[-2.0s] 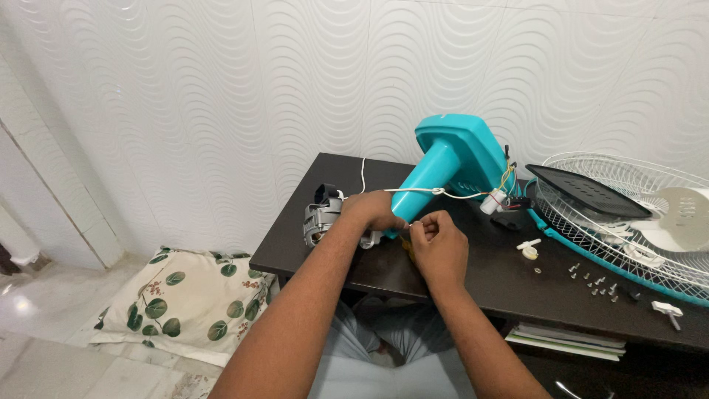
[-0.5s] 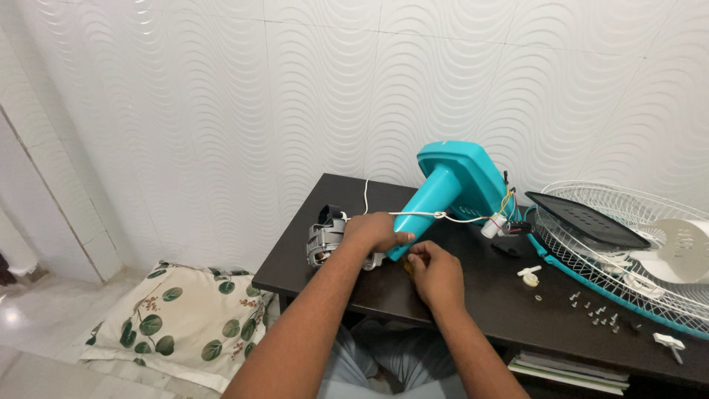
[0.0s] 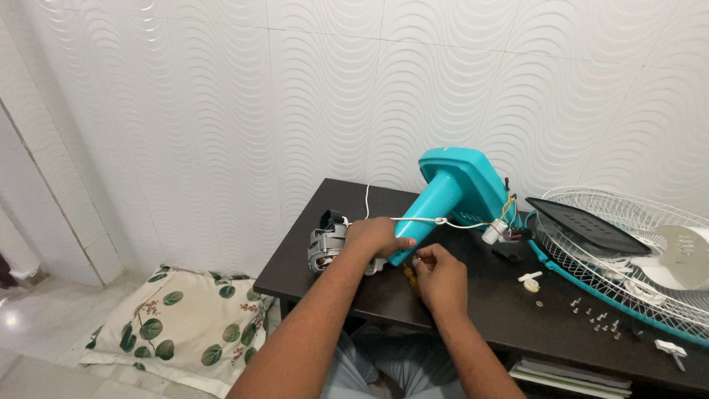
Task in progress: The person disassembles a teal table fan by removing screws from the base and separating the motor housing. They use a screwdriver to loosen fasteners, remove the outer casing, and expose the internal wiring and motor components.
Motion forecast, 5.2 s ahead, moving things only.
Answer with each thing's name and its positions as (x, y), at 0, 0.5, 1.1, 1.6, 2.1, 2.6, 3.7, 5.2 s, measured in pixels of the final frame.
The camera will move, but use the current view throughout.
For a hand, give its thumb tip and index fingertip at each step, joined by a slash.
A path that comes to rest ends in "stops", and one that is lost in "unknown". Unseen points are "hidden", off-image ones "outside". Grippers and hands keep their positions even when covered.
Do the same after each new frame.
right hand: (417, 258)/(418, 254) (423, 251)/(428, 250) (420, 260)/(417, 252) (428, 263)/(426, 253) (430, 264)/(423, 255) (424, 262)/(433, 252) (418, 263)/(425, 262) (415, 272)/(422, 275)

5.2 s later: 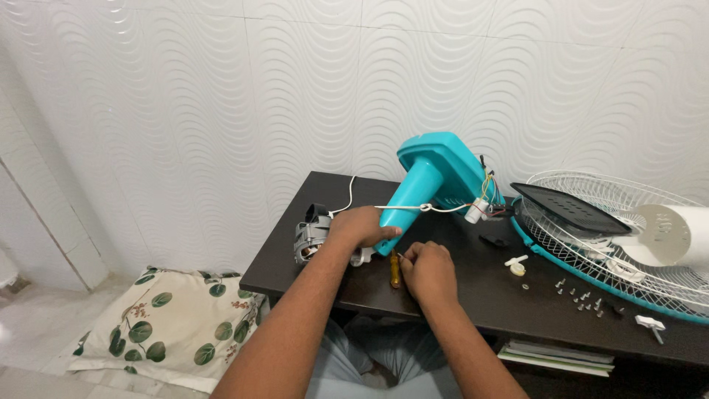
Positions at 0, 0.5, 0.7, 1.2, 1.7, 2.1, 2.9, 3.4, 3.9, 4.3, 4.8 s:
long metal bolt: hidden (428, 294) (476, 310) hidden hidden hidden (552, 292) stops
right hand: (401, 260)/(409, 262) (435, 301)/(437, 295) (485, 319)/(488, 313) (555, 308)/(563, 312) (553, 309)/(558, 310) (549, 301)/(552, 295) (539, 276)/(535, 268) (540, 278)/(540, 275) (535, 279)/(531, 274) (568, 255)/(559, 247) (605, 266)/(608, 266)

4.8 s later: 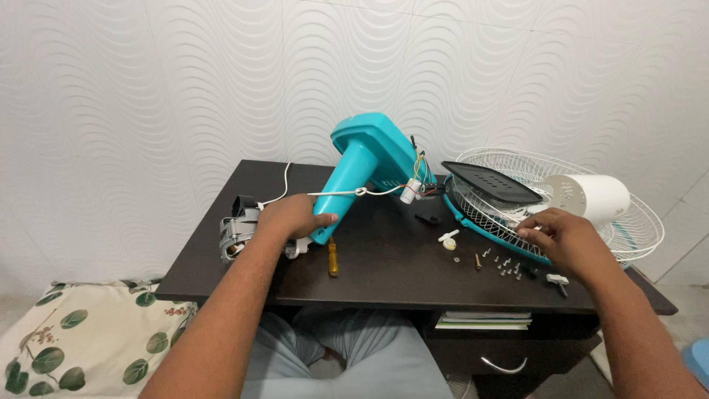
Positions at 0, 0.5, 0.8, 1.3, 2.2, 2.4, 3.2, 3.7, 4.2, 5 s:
teal fan base with stand: (363, 164) (363, 164) (362, 164) (362, 165) (351, 166) (346, 162) (341, 158) (327, 157) stops
grey fan motor: (238, 231) (238, 231) (238, 231) (238, 231) (238, 231) (238, 231) (255, 237) (265, 249) stops
yellow screwdriver: (332, 257) (332, 257) (332, 257) (332, 257) (332, 257) (332, 257) (332, 257) (332, 257) (332, 257) (343, 226)
left hand: (337, 222)/(314, 217) (336, 222)/(311, 219) (336, 222)/(311, 218) (336, 222)/(310, 220) (331, 225)/(305, 215) (320, 217)/(297, 207) (210, 198)/(237, 203) (251, 210)/(254, 219) stops
right hand: (519, 234)/(521, 233) (498, 256)/(493, 250) (492, 262)/(488, 251) (492, 247)/(494, 235) (320, 251)/(329, 206) (324, 249)/(327, 207) (323, 245)/(328, 203) (325, 243)/(329, 205) (330, 240)/(339, 206) (349, 236)/(360, 217)

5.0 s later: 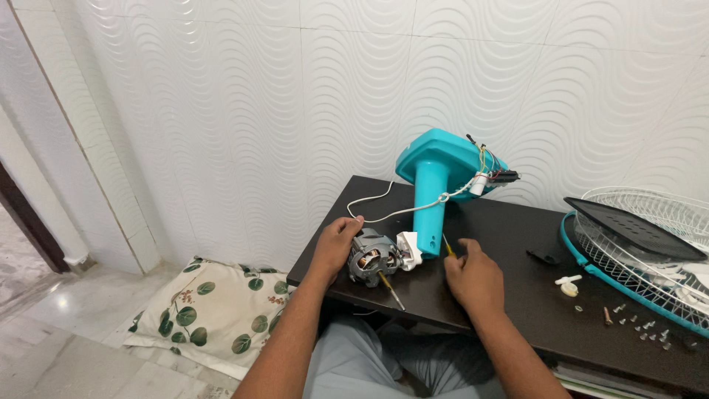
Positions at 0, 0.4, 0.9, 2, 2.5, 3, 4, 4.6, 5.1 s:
teal fan base with stand: (435, 177) (435, 177) (435, 177) (435, 177) (435, 177) (435, 177) (469, 190) (481, 196) (481, 197)
grey fan motor: (372, 258) (372, 259) (371, 258) (371, 257) (370, 259) (373, 261) (393, 279) (370, 257) (367, 260)
left hand: (361, 218)/(362, 232) (361, 219)/(363, 231) (347, 212)/(362, 224) (328, 205)/(348, 221) (333, 208)/(348, 223) (358, 223)/(354, 224) (400, 309)/(390, 236) (377, 289)/(356, 210) (374, 292)/(359, 212)
right hand: (450, 261)/(463, 243) (458, 255)/(464, 237) (451, 254)/(460, 244) (446, 260)/(452, 252) (459, 257)/(449, 234) (448, 259)/(442, 250) (429, 227)/(438, 240) (427, 229)/(445, 246) (428, 228)/(445, 241)

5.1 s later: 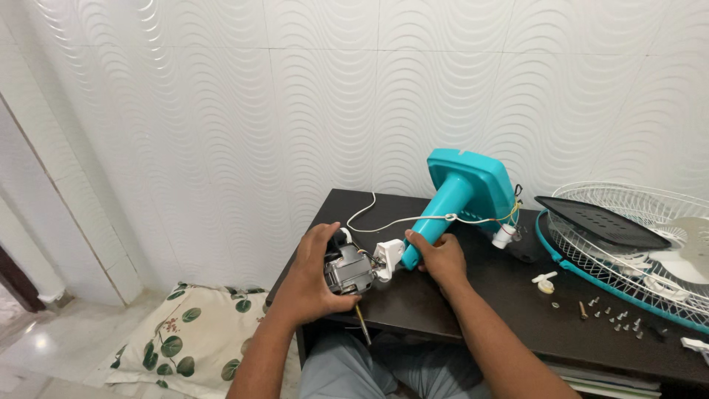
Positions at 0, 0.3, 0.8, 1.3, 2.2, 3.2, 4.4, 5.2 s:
grey fan motor: (348, 269) (342, 272) (319, 263) (324, 257) (325, 259) (325, 259) (323, 256) (315, 249)
yellow screwdriver: hidden hidden hidden hidden (453, 241) hidden (538, 204) (518, 218)
left hand: (356, 301)/(336, 223) (352, 303)/(325, 227) (334, 289)/(292, 227) (337, 273)/(297, 226) (276, 256)/(256, 240) (291, 251)/(280, 247) (330, 272)/(285, 236) (320, 261)/(286, 235)
right hand: (408, 233)/(426, 244) (414, 229)/(420, 236) (412, 233)/(417, 233) (406, 241)/(411, 240) (436, 228)/(449, 234) (424, 278)/(416, 266) (500, 227)/(522, 212) (488, 233)/(507, 223)

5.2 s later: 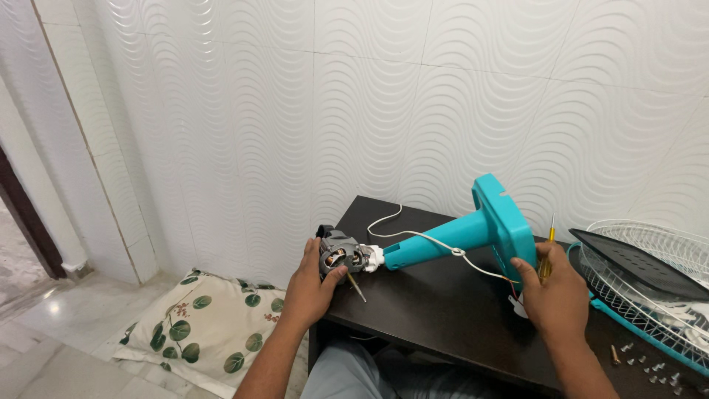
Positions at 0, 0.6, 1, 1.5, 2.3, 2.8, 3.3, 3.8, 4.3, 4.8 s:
teal fan base with stand: (482, 231) (482, 242) (492, 258) (512, 267) (491, 269) (477, 260) stops
grey fan motor: (339, 254) (338, 255) (346, 249) (377, 228) stops
yellow screwdriver: (548, 249) (540, 272) (548, 289) (529, 290) (472, 256) (509, 291) (465, 316) (502, 321) (549, 294) (555, 306)
white cylindrical capacitor: (521, 306) (521, 306) (521, 306) (521, 306) (435, 303) (424, 299) (422, 308) (421, 315) stops
black push-button switch block: hidden hidden hidden hidden (437, 336) (437, 336) (433, 336) (448, 339) (495, 311) (509, 308)
left hand: (343, 266)/(312, 237) (340, 268)/(313, 239) (344, 259)/(320, 229) (368, 237)/(345, 208) (426, 290)/(419, 266) (435, 305)/(430, 304) (425, 294)/(424, 301) (408, 279)/(406, 275) (396, 270)/(394, 268) (499, 340)/(501, 324)
right hand: (515, 260)/(536, 253) (500, 284)/(522, 277) (499, 299)/(524, 295) (476, 302)/(500, 306) (440, 248)/(447, 259) (485, 296)/(482, 293) (440, 357)/(451, 331) (476, 342)/(477, 326) (522, 296)/(523, 284) (530, 306)/(529, 294)

